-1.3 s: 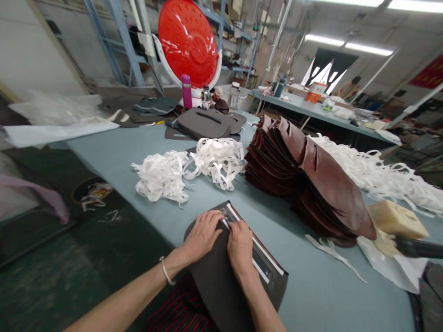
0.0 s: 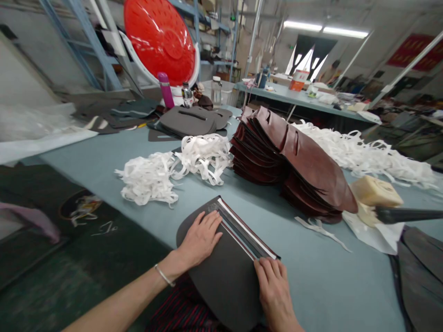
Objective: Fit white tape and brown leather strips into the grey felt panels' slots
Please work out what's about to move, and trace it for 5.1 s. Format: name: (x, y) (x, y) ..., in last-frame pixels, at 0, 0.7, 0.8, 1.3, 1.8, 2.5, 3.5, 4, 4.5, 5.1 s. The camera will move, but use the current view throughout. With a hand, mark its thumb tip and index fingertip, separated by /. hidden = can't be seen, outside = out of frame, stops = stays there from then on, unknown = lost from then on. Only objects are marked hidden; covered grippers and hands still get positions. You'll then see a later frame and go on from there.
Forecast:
grey felt panel with slot: (227, 266) (236, 238) (236, 236) (232, 228) (232, 228) (232, 228) (232, 228) (232, 228) (232, 228) (236, 227)
white tape strip: hidden hidden hidden hidden (203, 200) (232, 210) (227, 246) (227, 245) (227, 246) (223, 240)
left hand: (220, 236)/(224, 219) (248, 235)/(259, 232) (247, 231)/(259, 232) (166, 196)/(171, 186) (164, 191)/(158, 179) (236, 233)/(238, 231) (196, 226)/(197, 229) (197, 228)/(202, 228) (190, 249)/(216, 238) (216, 250)/(225, 235)

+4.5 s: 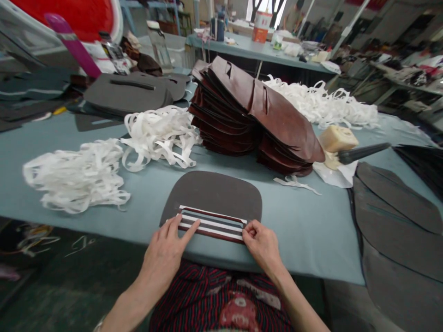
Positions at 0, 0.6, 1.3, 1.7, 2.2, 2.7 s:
grey felt panel with slot: (213, 205) (215, 204) (212, 205) (213, 214) (210, 210) (214, 209)
white tape strip: (212, 224) (206, 221) (203, 217) (222, 227) (206, 224) (213, 226)
left hand: (171, 240)/(198, 221) (201, 231)/(207, 215) (185, 223)/(183, 214) (180, 222)/(182, 204) (184, 222)/(189, 208) (187, 223)/(191, 210)
right hand: (248, 231)/(247, 235) (228, 228)/(222, 226) (228, 220)/(228, 223) (193, 212)/(183, 211) (230, 238)/(220, 229) (244, 242)/(237, 238)

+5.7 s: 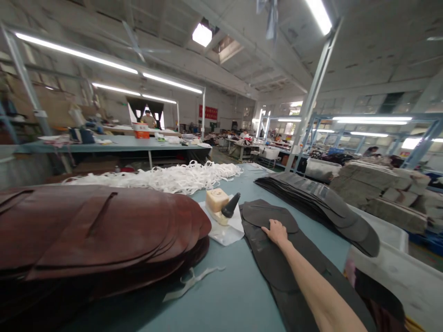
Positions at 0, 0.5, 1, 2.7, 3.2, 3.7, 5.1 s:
grey felt panel with slot: (269, 219) (289, 193) outside hidden hidden hidden hidden
right hand: (264, 227)/(269, 222) (288, 204)/(291, 201) outside outside unknown

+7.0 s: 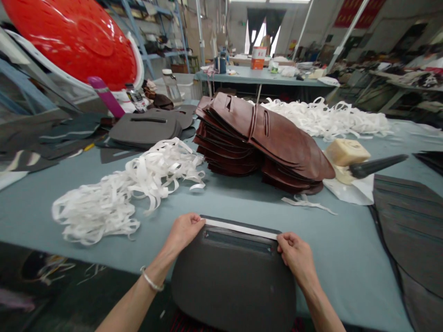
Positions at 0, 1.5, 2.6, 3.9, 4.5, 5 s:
grey felt panel with slot: (234, 275) (223, 275) (226, 275) (224, 278) (222, 276) (222, 263)
white tape strip: (241, 229) (231, 225) (248, 230) (230, 224) (231, 225) (237, 226)
left hand: (204, 220)/(200, 226) (221, 240)/(227, 225) (204, 230)/(210, 215) (240, 247)/(248, 235) (252, 253)/(259, 237) (259, 259)/(261, 242)
right hand: (277, 234)/(277, 242) (247, 241)/(242, 229) (215, 224)/(210, 221) (268, 248)/(260, 241) (271, 243)/(266, 246) (276, 261)/(266, 251)

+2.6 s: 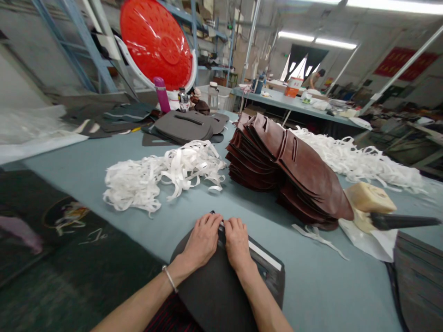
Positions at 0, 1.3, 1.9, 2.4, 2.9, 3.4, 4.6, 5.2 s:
grey felt panel with slot: (225, 281) (221, 284) (219, 282) (220, 269) (226, 264) (228, 284) stops
white tape strip: (251, 245) (235, 234) (236, 236) (240, 239) (241, 235) (243, 239) stops
white tape strip: hidden hidden hidden hidden hidden hidden (229, 272) (239, 256)
left hand: (216, 230)/(224, 218) (246, 258)/(256, 249) (255, 269)/(265, 255) (262, 276)/(267, 260) (201, 232)/(210, 231) (126, 209)/(120, 198) (214, 255)/(214, 263) (211, 234)/(211, 237)
right hand: (226, 228)/(222, 224) (273, 269)/(265, 259) (276, 265)/(270, 266) (277, 286)/(268, 271) (257, 249)/(253, 245) (149, 199)/(149, 202) (248, 281)/(247, 294) (268, 280)/(268, 291)

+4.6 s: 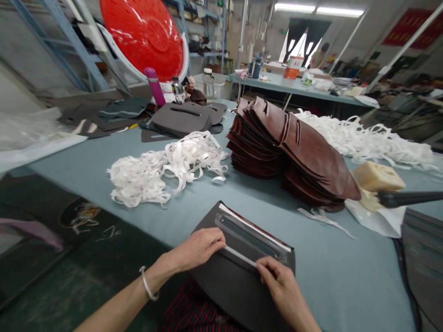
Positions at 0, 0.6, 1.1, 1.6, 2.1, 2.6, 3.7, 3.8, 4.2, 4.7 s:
white tape strip: (253, 228) (253, 228) (253, 228) (253, 228) (253, 228) (253, 228) (263, 236) (261, 232) (254, 232) (251, 229)
white tape strip: (239, 255) (247, 241) (248, 242) (251, 242) (251, 242) (246, 239) (240, 239) (242, 240) (245, 247) (241, 240)
left hand: (224, 241)/(224, 248) (219, 222)/(219, 225) (216, 222)/(217, 225) (217, 235)/(227, 226) (222, 244)/(236, 233) (233, 239)/(239, 230) (221, 215)/(231, 209) (218, 212)/(227, 205) (220, 225)/(216, 208) (214, 216)/(214, 199)
right hand: (258, 263)/(258, 274) (278, 260)/(278, 271) (278, 260)/(278, 270) (284, 265)/(281, 271) (283, 264)/(281, 266) (262, 248)/(256, 247) (246, 226)/(240, 224) (249, 229)/(244, 231) (237, 237)/(234, 236) (244, 241)/(243, 244)

